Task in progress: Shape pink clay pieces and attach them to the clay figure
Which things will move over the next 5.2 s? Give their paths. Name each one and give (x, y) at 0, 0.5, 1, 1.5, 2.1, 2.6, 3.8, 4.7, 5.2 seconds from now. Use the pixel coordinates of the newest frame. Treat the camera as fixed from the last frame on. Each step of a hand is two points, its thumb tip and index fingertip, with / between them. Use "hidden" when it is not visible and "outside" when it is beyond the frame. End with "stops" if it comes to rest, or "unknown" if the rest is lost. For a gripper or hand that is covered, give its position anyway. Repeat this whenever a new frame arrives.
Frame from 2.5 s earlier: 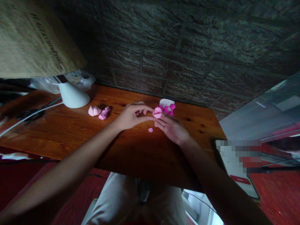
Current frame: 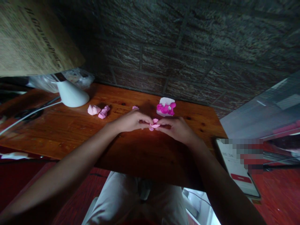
pink cupped clay piece: (155, 124) (155, 124) (156, 113) (156, 117) (154, 117) (155, 120) (155, 121) (158, 119) (155, 128)
left hand: (152, 128)/(154, 129) (152, 126)/(152, 128) (155, 117)/(157, 118) (154, 116)/(157, 115) (154, 115)/(156, 117) (157, 119)/(156, 122) (157, 120)/(158, 120) (156, 123)/(156, 120) (155, 135)/(152, 133)
right hand: (156, 129)/(154, 128) (156, 127)/(153, 127) (162, 118)/(154, 116) (157, 118)/(157, 112) (156, 120)/(153, 115) (158, 120)/(154, 118) (158, 119)/(155, 120) (154, 126)/(153, 123) (155, 136)/(155, 134)

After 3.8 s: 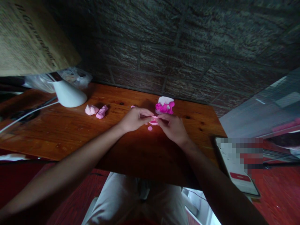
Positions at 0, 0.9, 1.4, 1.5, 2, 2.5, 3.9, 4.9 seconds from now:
pink cupped clay piece: (154, 121) (156, 119) (153, 128) (153, 128) (153, 125) (154, 126) (155, 120) (154, 118)
left hand: (155, 120)/(156, 119) (154, 123)/(154, 119) (153, 135)/(150, 133) (152, 136)/(148, 133) (151, 125)/(151, 127) (152, 128)/(151, 128) (153, 123)/(155, 121) (153, 120)/(153, 120)
right hand: (156, 119)/(154, 120) (152, 125)/(151, 123) (153, 135)/(153, 133) (152, 135)/(153, 134) (155, 125)/(153, 129) (151, 125)/(153, 129) (153, 124)/(151, 125) (155, 122)/(152, 116)

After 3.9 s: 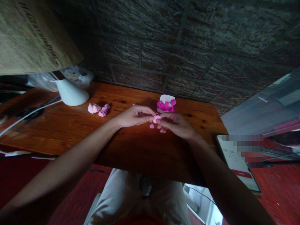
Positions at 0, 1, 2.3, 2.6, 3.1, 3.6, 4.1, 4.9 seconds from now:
left hand: (155, 121)/(157, 119) (155, 119)/(155, 119) (154, 125)/(156, 124) (153, 123)/(154, 124) (153, 120)/(154, 119) (153, 121)/(155, 120) (156, 119)/(155, 117) (156, 116)/(160, 110)
right hand: (155, 122)/(153, 123) (157, 120)/(154, 115) (157, 123)/(152, 114) (156, 123)/(152, 115) (161, 114)/(160, 107) (158, 115)/(155, 114) (161, 114)/(158, 113) (159, 115)/(156, 115)

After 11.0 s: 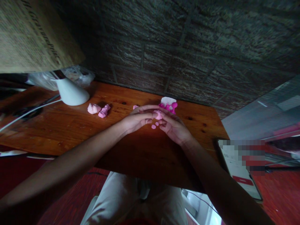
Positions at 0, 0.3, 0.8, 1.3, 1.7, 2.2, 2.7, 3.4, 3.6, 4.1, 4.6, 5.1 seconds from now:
pink cupped clay piece: (158, 115) (158, 115) (156, 118) (156, 113) (156, 115) (162, 107) (158, 109) (160, 111) (161, 115) (163, 118) stops
left hand: (158, 116)/(161, 108) (157, 113)/(160, 110) (157, 116)/(162, 110) (156, 112)/(157, 106) (158, 114)/(159, 108) (155, 106)/(155, 102) (154, 109)/(155, 108) (158, 115)/(158, 108) (159, 117)/(161, 110) (162, 122)/(163, 116) stops
right hand: (161, 114)/(158, 109) (159, 115)/(158, 108) (158, 116)/(156, 105) (157, 118)/(156, 110) (157, 117)/(154, 113) (165, 111)/(165, 106) (161, 114)/(160, 108) (160, 113)/(157, 110) (160, 117)/(158, 111) (164, 117)/(158, 115) (163, 117)/(159, 119) (162, 117)/(158, 118)

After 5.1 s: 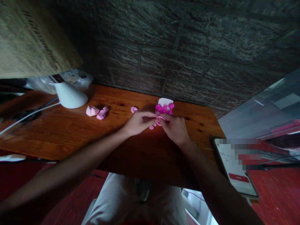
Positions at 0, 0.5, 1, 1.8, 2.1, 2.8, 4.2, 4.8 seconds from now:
pink cupped clay piece: (160, 120) (161, 121) (158, 120) (160, 118) (158, 117) (152, 119) stops
left hand: (159, 122)/(160, 119) (159, 122)/(161, 117) (158, 116)/(158, 117) (159, 118)/(160, 119) (157, 120)/(159, 121) (150, 116)/(150, 120) (153, 116)/(155, 116) (153, 116)/(155, 115)
right hand: (160, 118)/(156, 119) (161, 120)/(155, 117) (159, 118)/(155, 114) (163, 117)/(158, 114) (160, 117)/(156, 115) (154, 120)/(150, 119) (157, 117)/(154, 116) (157, 117)/(154, 115)

